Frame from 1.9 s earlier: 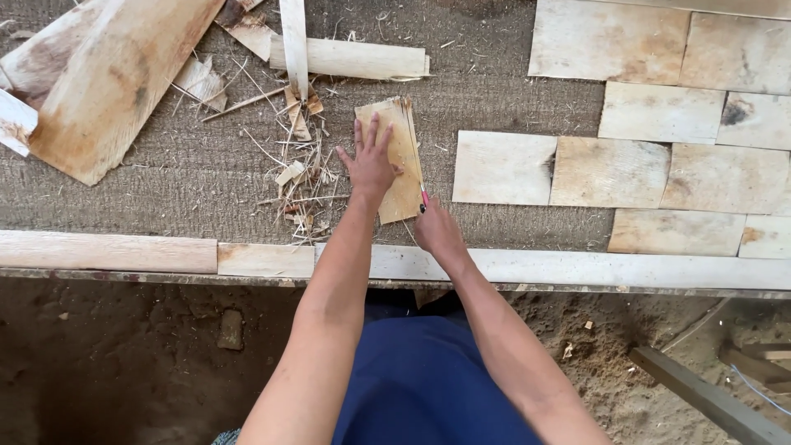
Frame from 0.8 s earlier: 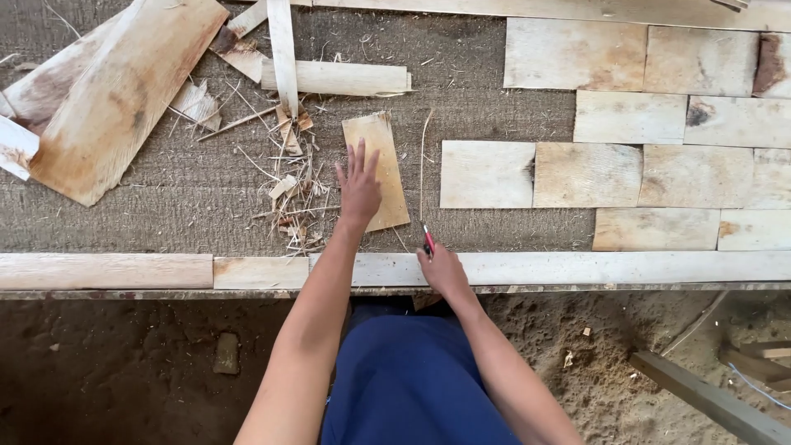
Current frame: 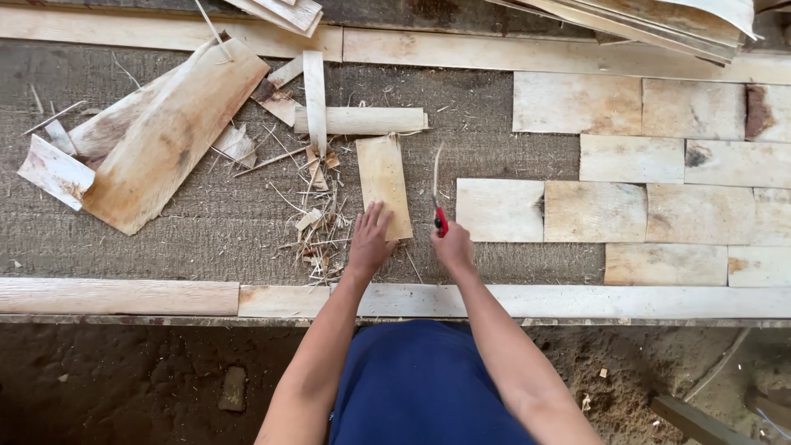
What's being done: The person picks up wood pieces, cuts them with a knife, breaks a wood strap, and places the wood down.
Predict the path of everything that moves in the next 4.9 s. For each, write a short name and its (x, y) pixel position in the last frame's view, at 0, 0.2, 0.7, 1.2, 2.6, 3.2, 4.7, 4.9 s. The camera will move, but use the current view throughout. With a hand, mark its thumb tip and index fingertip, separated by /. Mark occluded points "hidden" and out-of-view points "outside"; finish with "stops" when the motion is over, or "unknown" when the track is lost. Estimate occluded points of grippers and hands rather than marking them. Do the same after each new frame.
red utility knife: (440, 220) (447, 199) (408, 177) (407, 205) (415, 255) (446, 268) (454, 237) (467, 240)
rectangular wood veneer piece: (384, 188) (385, 185) (383, 185) (382, 184) (383, 185) (376, 185) (379, 245) (395, 248)
thin wood sliver: (436, 174) (449, 163) (437, 163) stops
left hand: (397, 243)/(394, 215) (401, 242)/(397, 206) (401, 236)/(396, 200) (398, 236)/(396, 201) (398, 235)/(394, 199) (382, 241)/(386, 231) (330, 255)/(331, 243) (342, 254)/(343, 242)
right hand: (430, 233)/(433, 236) (433, 209)/(438, 213) (395, 190)/(407, 196) (393, 218)/(406, 221) (412, 263)/(423, 262) (433, 264)/(433, 274) (440, 247)/(441, 242) (449, 253)/(453, 247)

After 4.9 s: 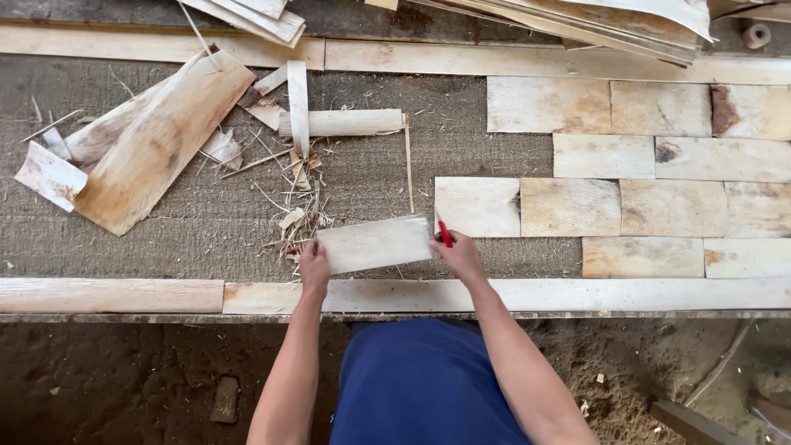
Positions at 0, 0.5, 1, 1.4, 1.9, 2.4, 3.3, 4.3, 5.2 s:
red utility knife: (444, 234) (566, 270) (609, 259) (614, 255) (615, 255) (612, 255) (574, 235) (383, 160) (411, 198)
rectangular wood veneer piece: (374, 244) (496, 260) (540, 256) (547, 257) (549, 257) (547, 257) (502, 249) (362, 234) (362, 236)
narrow white veneer scrap: (299, 108) (299, 108) (299, 108) (299, 108) (299, 108) (299, 108) (299, 108) (299, 108) (290, 88)
left hand: (324, 250)/(325, 239) (450, 251)/(445, 237) (497, 259)/(490, 244) (504, 261)/(498, 246) (505, 261)/(499, 244) (503, 262)/(499, 244) (446, 245)/(427, 235) (310, 227)/(309, 223) (262, 136)/(267, 97)
right hand: (426, 246)/(431, 241) (547, 270)/(550, 271) (592, 265)/(594, 262) (600, 260)/(600, 256) (599, 260)/(599, 257) (598, 262)/(598, 259) (552, 239)/(560, 245) (373, 172)/(377, 180) (397, 200)/(400, 201)

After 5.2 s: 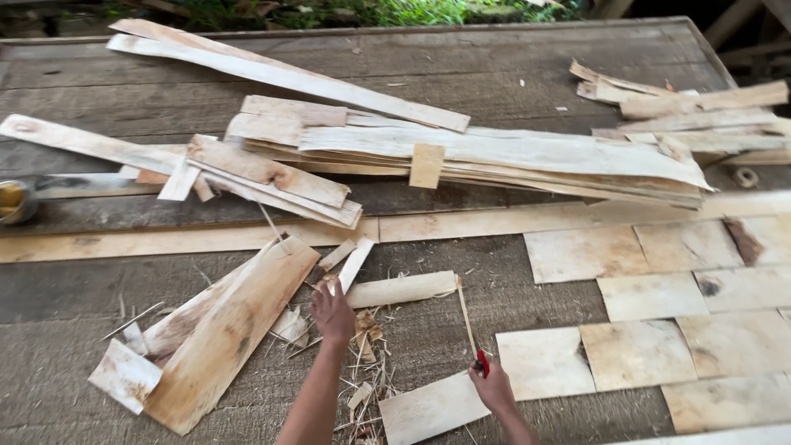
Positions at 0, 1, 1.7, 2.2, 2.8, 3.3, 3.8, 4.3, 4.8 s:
red utility knife: (482, 363) (462, 331) (493, 385) (504, 403) (494, 396) (496, 411) (519, 385) (495, 402) (489, 402)
rectangular wood veneer piece: (434, 408) (434, 408) (434, 408) (434, 408) (434, 408) (432, 410) (434, 399) stops
long wood veneer strip: (400, 289) (294, 254) (356, 384) (374, 401) (397, 385) (448, 378) (481, 334) (448, 363) (446, 369)
thin wood sliver: (467, 319) (454, 307) (394, 337) (343, 362) stops
narrow white veneer scrap: (353, 265) (351, 280) stops
left hand: (334, 316)/(337, 279) (320, 283)/(327, 266) (372, 433)/(373, 407) outside/(399, 433) (443, 439)/(404, 421) (440, 408)/(441, 405) (449, 428)/(428, 381) (446, 415)/(426, 371) (463, 403)/(444, 367)
right hand: (469, 368)/(470, 367) (447, 332)/(450, 339) (485, 399)/(492, 379) (494, 424)/(495, 421) (479, 410)/(479, 404) (478, 428)/(480, 415) (502, 391)/(504, 380) (478, 410)/(479, 400) (475, 415)/(476, 407)

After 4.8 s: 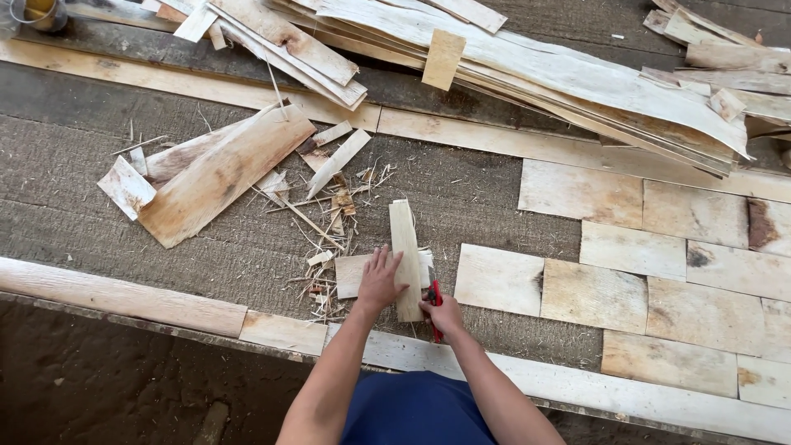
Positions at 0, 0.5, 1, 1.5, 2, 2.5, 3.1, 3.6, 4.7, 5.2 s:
red utility knife: (435, 298) (437, 293) (435, 290) (434, 292) (437, 292) (446, 284) (437, 282) (424, 263) (435, 260) (444, 282)
right hand: (418, 304)/(423, 299) (420, 302)/(422, 298) (422, 303)/(425, 302) (420, 304)/(423, 302) (425, 303)/(426, 302) (431, 290)/(431, 290) (423, 293)/(430, 298) (414, 279)/(422, 285) (431, 275)/(433, 275) (421, 303)/(434, 302)

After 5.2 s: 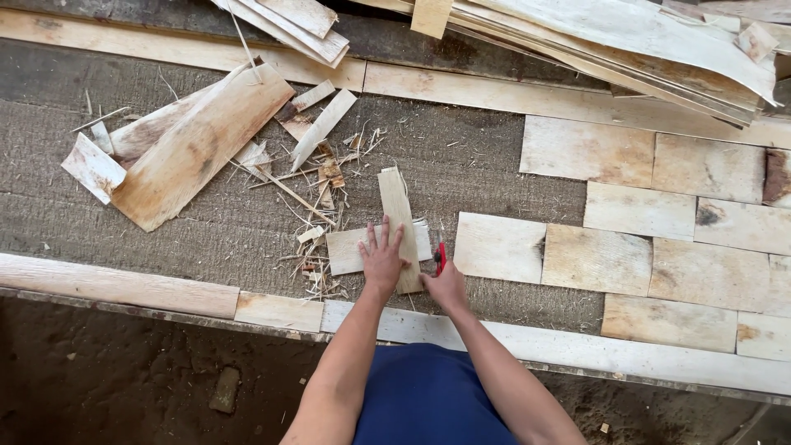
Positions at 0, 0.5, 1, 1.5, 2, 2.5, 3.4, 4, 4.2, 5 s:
red utility knife: (441, 255) (440, 261) (440, 262) (440, 261) (441, 261) (438, 259) (416, 235) (419, 265) (422, 278) (423, 237)
right hand: (419, 278)/(432, 275) (416, 287)/(431, 281) (417, 288)/(432, 280) (421, 289)/(432, 279) (422, 288)/(432, 280) (419, 275)/(433, 277) (404, 249)/(417, 251) (412, 278)/(420, 282) (417, 290)/(425, 290) (415, 251)/(426, 252)

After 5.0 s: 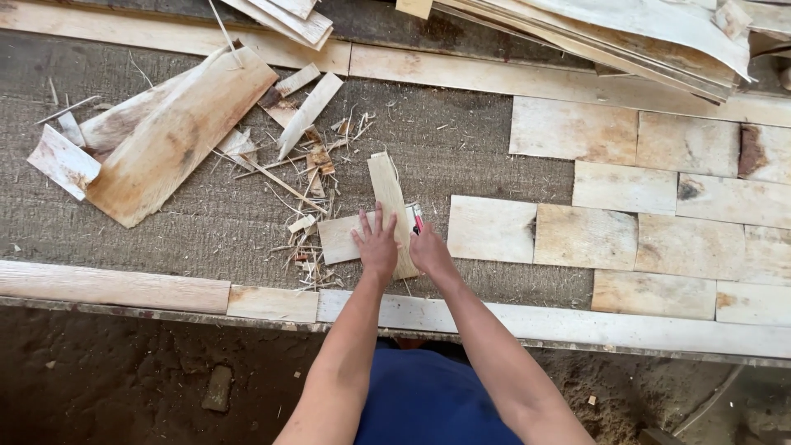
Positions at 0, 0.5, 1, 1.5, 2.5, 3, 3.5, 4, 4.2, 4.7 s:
red utility knife: (418, 222) (408, 216) (410, 231) (418, 263) (410, 215) (408, 218) (414, 248) (417, 265) (426, 267) (422, 242)
left hand: (400, 247)/(394, 217) (397, 245)/(394, 215) (399, 246)/(393, 214) (400, 245)/(394, 213) (398, 244)/(393, 213) (396, 245)/(394, 214) (399, 244)/(394, 213) (399, 244)/(394, 212) (401, 242)/(387, 209) (383, 258)/(378, 217)
right hand: (410, 236)/(421, 237) (402, 230)/(413, 229) (394, 248)/(408, 249) (414, 276)/(424, 274) (403, 231)/(413, 237) (400, 236)/(409, 242) (409, 262)/(419, 265) (413, 278)/(422, 280) (409, 284)/(425, 282) (404, 271)/(427, 252)

